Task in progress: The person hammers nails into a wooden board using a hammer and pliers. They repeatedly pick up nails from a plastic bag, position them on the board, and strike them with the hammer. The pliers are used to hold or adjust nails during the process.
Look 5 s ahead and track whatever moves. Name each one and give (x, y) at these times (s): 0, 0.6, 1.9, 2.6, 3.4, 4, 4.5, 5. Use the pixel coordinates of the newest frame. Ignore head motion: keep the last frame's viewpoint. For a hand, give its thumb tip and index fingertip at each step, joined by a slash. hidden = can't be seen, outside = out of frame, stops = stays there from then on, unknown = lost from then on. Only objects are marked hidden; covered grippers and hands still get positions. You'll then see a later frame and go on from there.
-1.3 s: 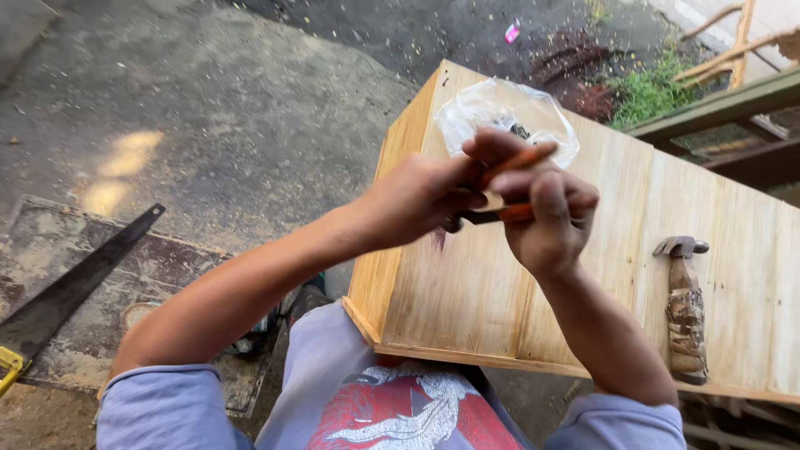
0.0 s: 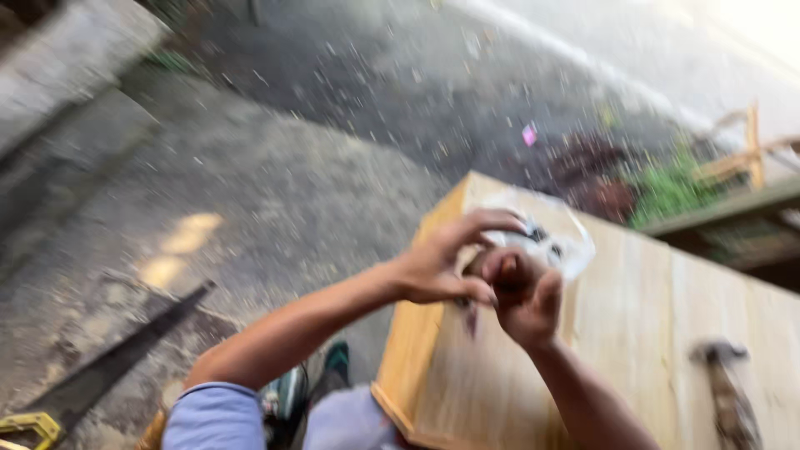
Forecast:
orange-handled pliers: (490, 278) (481, 271) (607, 323) (603, 325) (613, 323) (563, 291) (512, 247) (513, 244)
claw hammer with wrapped handle: (730, 394) (730, 394) (730, 394) (730, 394) (730, 394) (730, 394) (678, 406) (539, 354)
left hand: (492, 306)/(512, 233) (538, 243)/(537, 234) (588, 309)/(617, 284) (597, 322)/(614, 264) (669, 305)/(654, 288) (555, 300)/(544, 283) (508, 227)/(507, 222) (509, 233)/(505, 221)
right hand: (566, 279)/(496, 275) (530, 223)/(507, 231) (697, 330)/(631, 320) (679, 321)/(612, 301) (616, 288)/(582, 301) (682, 422)/(747, 388) outside (513, 411)/(531, 380)

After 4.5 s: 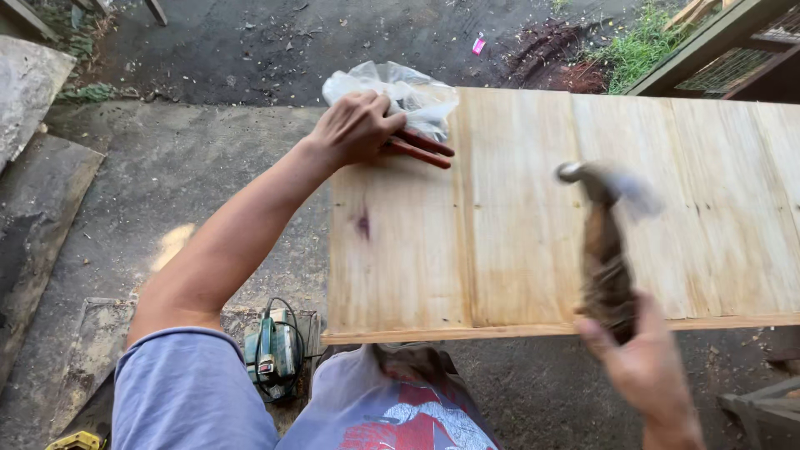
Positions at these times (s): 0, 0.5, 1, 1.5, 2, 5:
orange-handled pliers: (406, 145) (402, 141) (405, 142) (404, 142) (454, 153) (437, 125)
claw hammer with wrapped handle: (605, 247) (424, 237) (406, 243) (430, 248) (528, 266) (524, 168)
left hand: (393, 125)/(390, 119) (393, 130)/(387, 119) (393, 125)/(389, 116) (395, 128)/(392, 111) (438, 138)/(434, 130) (402, 125)/(404, 128)
right hand: (589, 323)/(601, 301) (404, 300)/(429, 267) (406, 294)/(430, 286) (436, 301)/(462, 288) (500, 319)/(525, 310) (576, 179)/(558, 186)

